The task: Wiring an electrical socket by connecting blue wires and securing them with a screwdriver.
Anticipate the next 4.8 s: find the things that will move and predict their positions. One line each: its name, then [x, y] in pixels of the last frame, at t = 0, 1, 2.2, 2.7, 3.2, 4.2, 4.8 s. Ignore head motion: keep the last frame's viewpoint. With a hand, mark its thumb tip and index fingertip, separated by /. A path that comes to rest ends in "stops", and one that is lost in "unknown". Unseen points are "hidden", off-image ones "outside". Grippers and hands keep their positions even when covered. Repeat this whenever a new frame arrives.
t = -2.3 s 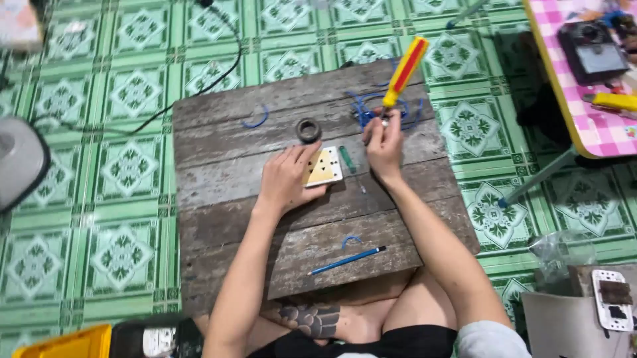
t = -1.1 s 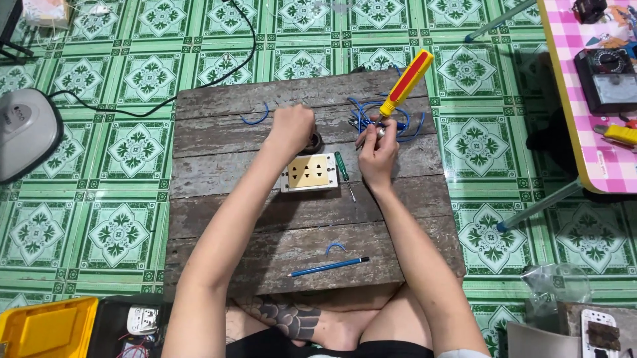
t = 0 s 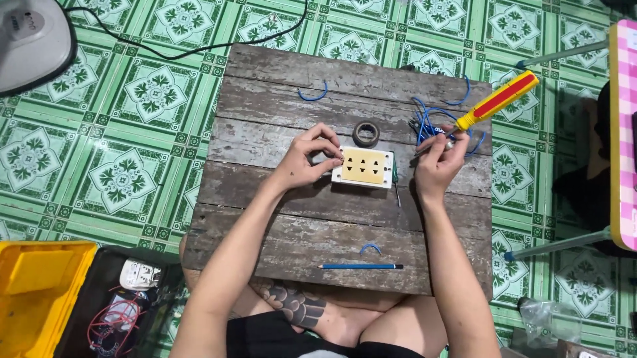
yellow and red screwdriver: [482, 111] [466, 113] [392, 107] [374, 119] [364, 113] [376, 135] [361, 125]
right hand: [445, 135]/[444, 128] [436, 135]/[434, 131] [361, 137]/[359, 135] [351, 144]/[352, 137] [345, 146]/[345, 142] stops

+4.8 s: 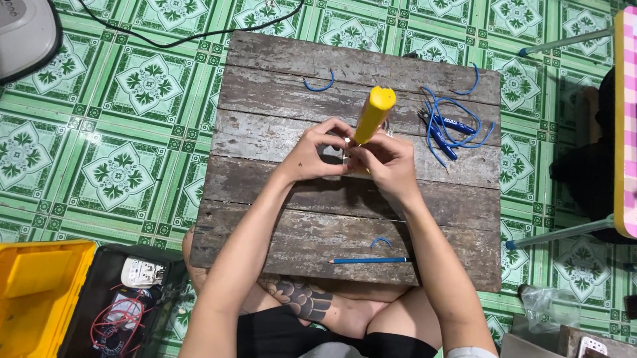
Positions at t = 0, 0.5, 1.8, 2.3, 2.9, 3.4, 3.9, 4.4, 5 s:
yellow and red screwdriver: [369, 121] [389, 108] [370, 118] [369, 111] [372, 127] [371, 124] [368, 126] [383, 117] [364, 116]
right hand: [351, 147]/[351, 144] [358, 146]/[359, 133] [354, 145]/[354, 140] [353, 145]/[353, 141] [348, 149]/[352, 147] [351, 149]/[351, 149] [346, 151]/[349, 146] [350, 148]/[353, 142] [346, 148]/[347, 147]

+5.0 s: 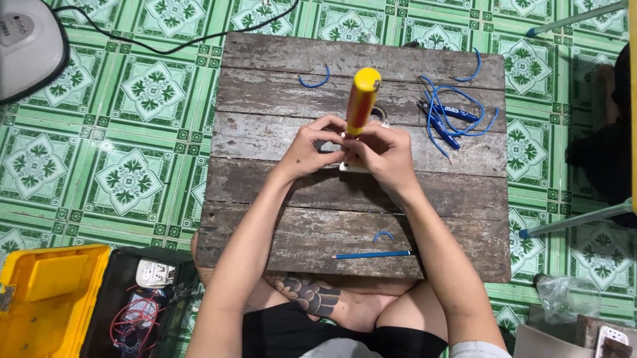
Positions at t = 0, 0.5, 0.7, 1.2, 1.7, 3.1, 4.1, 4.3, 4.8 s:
yellow and red screwdriver: [359, 109] [368, 126] [362, 125] [363, 107] [379, 107] [368, 117] [376, 114] [364, 112] [374, 123]
left hand: [350, 155]/[351, 148] [349, 154]/[349, 148] [351, 155]/[348, 149] [348, 157]/[349, 149] [349, 155]/[351, 148] [351, 172]/[349, 150] stops

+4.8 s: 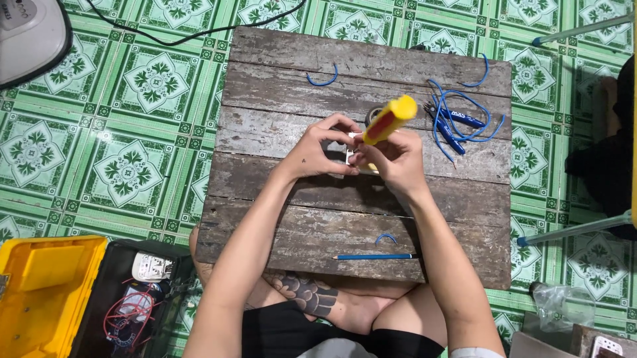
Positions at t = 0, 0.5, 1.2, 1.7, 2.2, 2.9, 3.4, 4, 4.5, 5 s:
yellow and red screwdriver: [382, 125] [392, 114] [381, 109] [377, 111] [381, 121] [384, 135] [382, 134] [401, 145] [456, 241] [459, 221]
white and yellow electrical socket: [369, 157] [369, 157] [370, 159] [371, 159] [370, 161] [379, 160] [379, 163] stops
left hand: [357, 173]/[358, 150] [359, 172]/[359, 148] [358, 172]/[357, 150] [356, 172]/[358, 150] [358, 160]/[356, 147] [364, 155]/[362, 149] [365, 156]/[364, 149] [364, 159]/[364, 151] [354, 150]/[362, 147] outside
right hand: [356, 146]/[359, 140] [357, 141]/[360, 130] [354, 140]/[359, 136] [359, 141]/[360, 135] [353, 144]/[358, 145] [374, 129]/[379, 101] [365, 124]/[371, 99] [386, 130]/[405, 96] [442, 253]/[465, 260] [447, 243]/[450, 233]

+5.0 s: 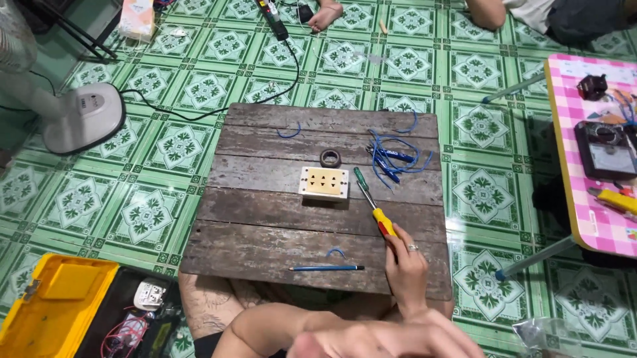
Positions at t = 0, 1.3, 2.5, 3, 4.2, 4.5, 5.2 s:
yellow and red screwdriver: [379, 215] [376, 210] [376, 210] [376, 210] [394, 175] [383, 177] [376, 170]
left hand: [306, 327]/outside [264, 230]/[261, 233] [314, 198]/[304, 152] [317, 203]/[308, 153] [318, 193]/[321, 161] [319, 192]/[321, 162] [319, 195]/[318, 147]
right hand: [391, 247]/[389, 236] [402, 218]/[406, 216] [398, 231]/[414, 224] [391, 243]/[410, 236] [414, 185]/[424, 166] [392, 181]/[406, 167] [368, 181]/[375, 170]

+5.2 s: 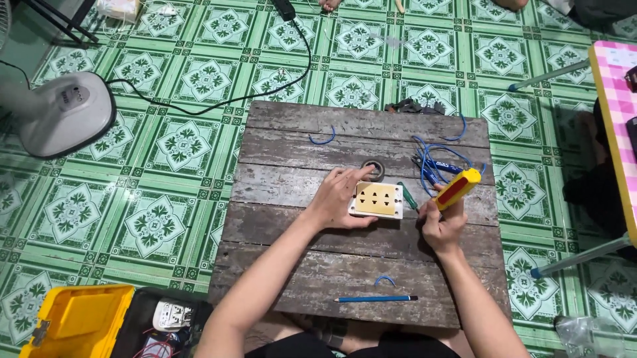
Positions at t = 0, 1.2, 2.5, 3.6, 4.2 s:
yellow and red screwdriver: [451, 195] [460, 193] [448, 186] [449, 181] [449, 179]
short curved blue wire: [324, 141] [324, 141] [326, 138] [332, 154] [329, 151]
left hand: [375, 217]/[374, 165] [373, 213]/[363, 153] [325, 153]/[324, 147] [337, 154]/[334, 140] [334, 155]/[333, 137]
right hand: [431, 201]/[436, 188] [438, 196]/[443, 182] [426, 191]/[430, 187] [433, 190]/[434, 182] [434, 188]/[435, 186]

